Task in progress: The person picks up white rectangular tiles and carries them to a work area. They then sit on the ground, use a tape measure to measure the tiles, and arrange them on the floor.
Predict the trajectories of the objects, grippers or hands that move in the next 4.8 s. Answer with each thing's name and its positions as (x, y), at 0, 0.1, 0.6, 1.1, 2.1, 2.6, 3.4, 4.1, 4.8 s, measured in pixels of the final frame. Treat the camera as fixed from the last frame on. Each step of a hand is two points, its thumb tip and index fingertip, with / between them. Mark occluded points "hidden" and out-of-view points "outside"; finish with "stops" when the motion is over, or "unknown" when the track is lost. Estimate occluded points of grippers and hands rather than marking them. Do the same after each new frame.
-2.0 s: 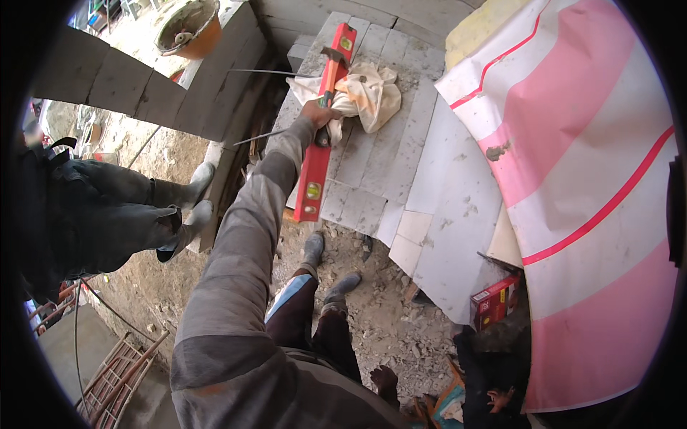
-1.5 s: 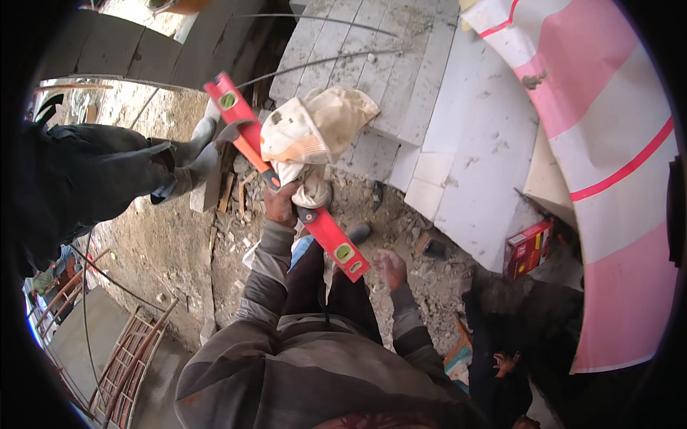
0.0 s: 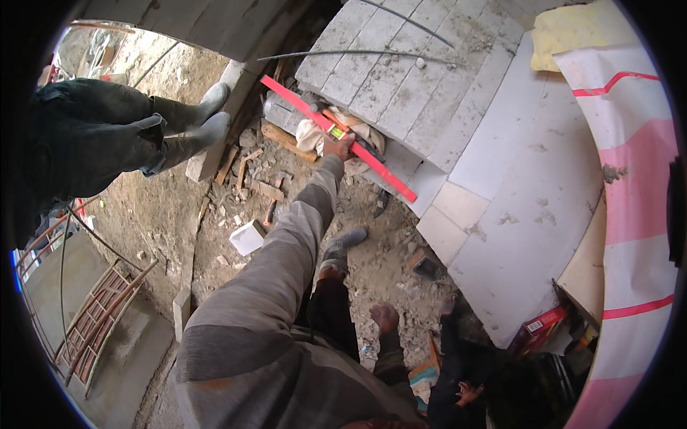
pair of thin metal rods: (356, 51) (356, 51) (356, 51) (356, 51) (348, 42) (338, 62) hidden hidden hidden
white rectangular block: (335, 41) (335, 41) (335, 41) (335, 41) (335, 41) (335, 41) (335, 41) (335, 41) (323, 21)
left hand: (350, 134)/(339, 132) (349, 130)/(333, 129) (354, 131)/(320, 134) (347, 60)/(344, 43) (355, 37)/(354, 30) (341, 58)/(340, 55) (275, 1)/outside (304, 70)/(301, 68) (290, 68)/(302, 61)
right hand: (383, 304)/(378, 303) (384, 302)/(379, 300) (386, 296)/(382, 294) (380, 298)/(375, 298) (398, 292)/(393, 290) (398, 287)/(394, 286) (385, 282)/(382, 283) (346, 104)/(337, 107) (335, 84)/(318, 83)

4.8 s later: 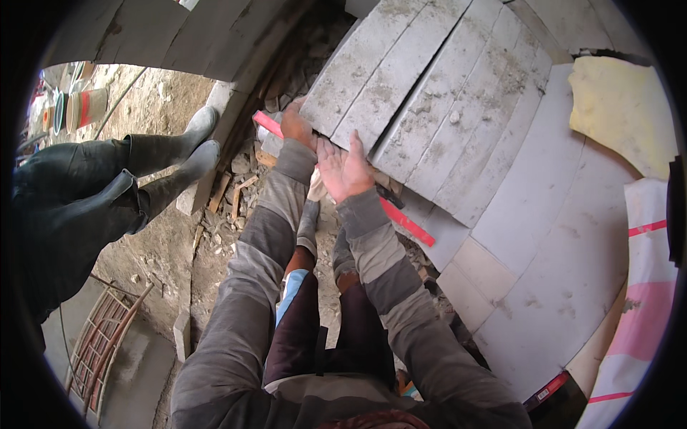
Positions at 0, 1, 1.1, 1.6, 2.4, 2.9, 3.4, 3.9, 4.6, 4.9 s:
white rectangular block: (357, 59) (377, 29) (366, 24) outside hidden (302, 117) hidden (190, 359) (209, 351) (202, 348)
white rectangular block: (397, 71) (397, 71) (397, 71) (397, 71) (397, 71) (397, 71) (397, 71) (408, 47) (417, 70) (445, 94)
left hand: (300, 102)/(314, 94) (280, 89)/(325, 89) (270, 93)/(318, 91) (323, 58)/(330, 62) (312, 178)/(280, 64) (309, 66)/(278, 59) (135, 329)/(87, 257) (215, 368)/(184, 341) (236, 349)/(217, 335) (232, 340)/(215, 328)
right hand: (358, 131)/(334, 124) (322, 143)/(316, 136) (327, 146)/(318, 142) (328, 133)/(303, 123) (326, 170)/(276, 149) (307, 181)/(272, 170) (365, 178)/(393, 169) (340, 117)/(405, 110) (409, 107)/(443, 100) (474, 78)/(491, 87)

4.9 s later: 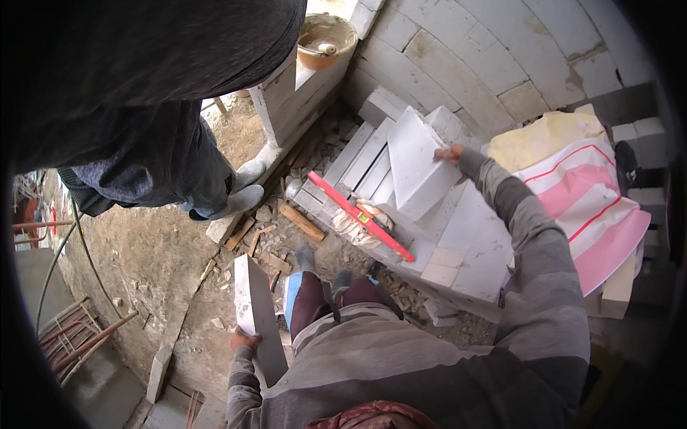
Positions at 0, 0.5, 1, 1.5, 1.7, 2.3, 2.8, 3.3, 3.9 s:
white rectangular block: (258, 316) (257, 314) (268, 336) (297, 345) (312, 356) (359, 395) (355, 416) (324, 425) outside
white rectangular block: (421, 163) (435, 136) (430, 131) (352, 212) (315, 258) (338, 287) (321, 335) (257, 399) (171, 401)
left hand: (259, 338)/(240, 330) (263, 338)/(245, 334) (281, 347)/(265, 346) (310, 352)/(300, 357) (323, 359)/(313, 365) (367, 398)/(363, 403) (370, 417)/(370, 421) (343, 428)/outside outside
right hand: (432, 155)/(439, 159) (456, 125)/(493, 117) (456, 109)/(477, 85) (402, 213)/(384, 142) (352, 268)/(318, 226) (345, 294)/(316, 273) (317, 347)/(301, 330) (250, 406)/(228, 395) (164, 402)/(143, 391)

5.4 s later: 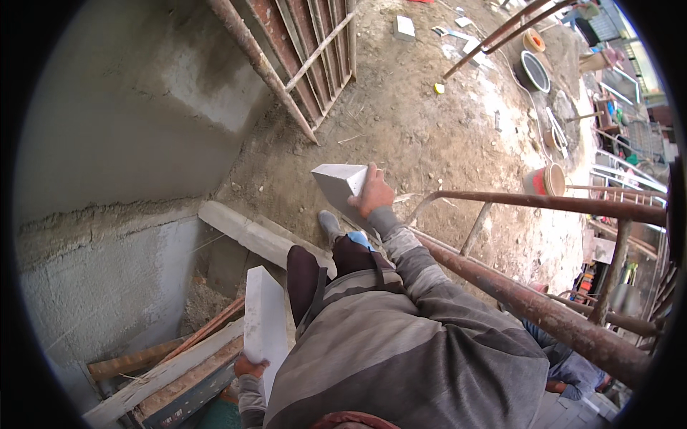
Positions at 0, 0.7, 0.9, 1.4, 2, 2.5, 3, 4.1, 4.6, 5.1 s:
white rectangular block: (265, 327) hidden hidden hidden (362, 96) (386, 41) (399, 8) outside stops
white rectangular block: (346, 193) (418, 124) (437, 110) (454, 75) (452, 32) (457, 13) (457, 15) (446, 3) (433, 10) outside
right hand: (353, 200)/(375, 166) (425, 125)/(451, 114) (444, 118)/(468, 107) (462, 84)/(478, 74) (462, 37)/(476, 32) (466, 19)/(479, 18) (465, 22)/(476, 19) (457, 11)/(465, 5) (442, 31)/(437, 39) (439, 21)/(427, 23)

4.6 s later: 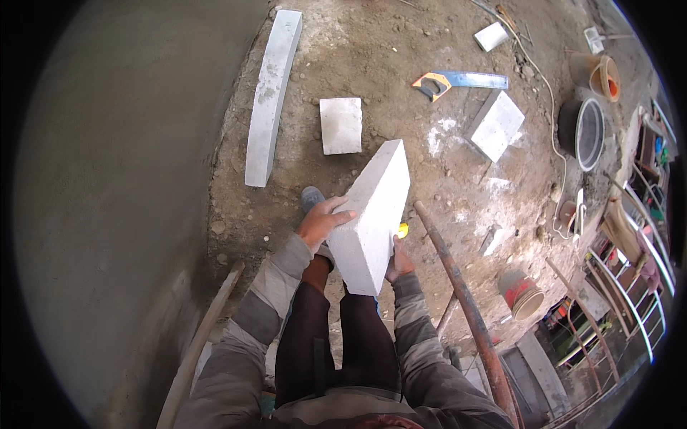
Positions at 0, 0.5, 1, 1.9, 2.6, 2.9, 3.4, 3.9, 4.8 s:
white rectangular block: (371, 214) (358, 206) (307, 76) (308, 115) (307, 167) hidden hidden hidden hidden
left hand: (356, 211)/(349, 198) (347, 239)/(337, 200) (294, 147)/(288, 111) (284, 207)/(281, 201) (325, 210)/(320, 198) (422, 291)/(419, 282) (409, 323)/(407, 318) (352, 399)/(362, 399) (346, 408)/(349, 403)
right hand: (395, 234)/(387, 231) (388, 226)/(362, 216) (379, 209)/(384, 200) (387, 288)/(364, 267) (340, 338)/(336, 336) (326, 355)/(325, 353) (268, 344)/(267, 341) (247, 372)/(249, 369) (225, 352)/(224, 349)

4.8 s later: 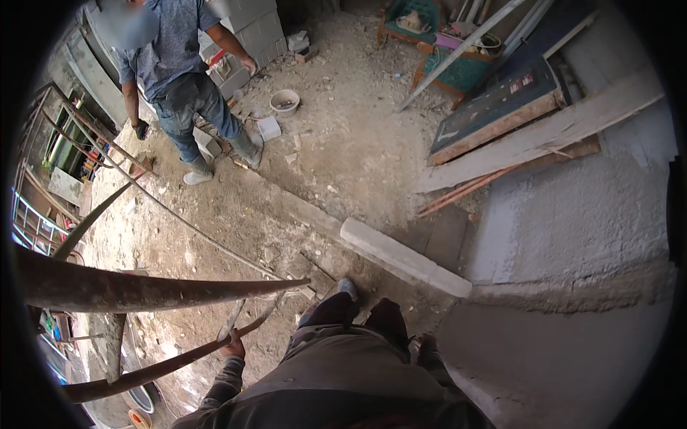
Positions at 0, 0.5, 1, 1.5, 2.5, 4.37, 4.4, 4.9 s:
red spirit level bundled with cloth and hammer: (217, 59) (217, 59) (217, 59) (217, 59) (217, 59) (217, 59) (217, 59) (197, 65)
left hand: (232, 331)/(231, 329) (266, 346)/(269, 350) (299, 218)/(301, 219) (317, 208)/(321, 213) (290, 102)/(287, 105) (216, 78)/(218, 78) (215, 78)/(218, 78) (194, 75)/(198, 82)
right hand: (417, 333)/(418, 332) (438, 248)/(435, 245) (412, 175)/(408, 176) (412, 153)/(411, 156) (394, 95)/(395, 97) (289, 39)/(290, 42) (292, 39)/(293, 42) (277, 38)/(279, 42)

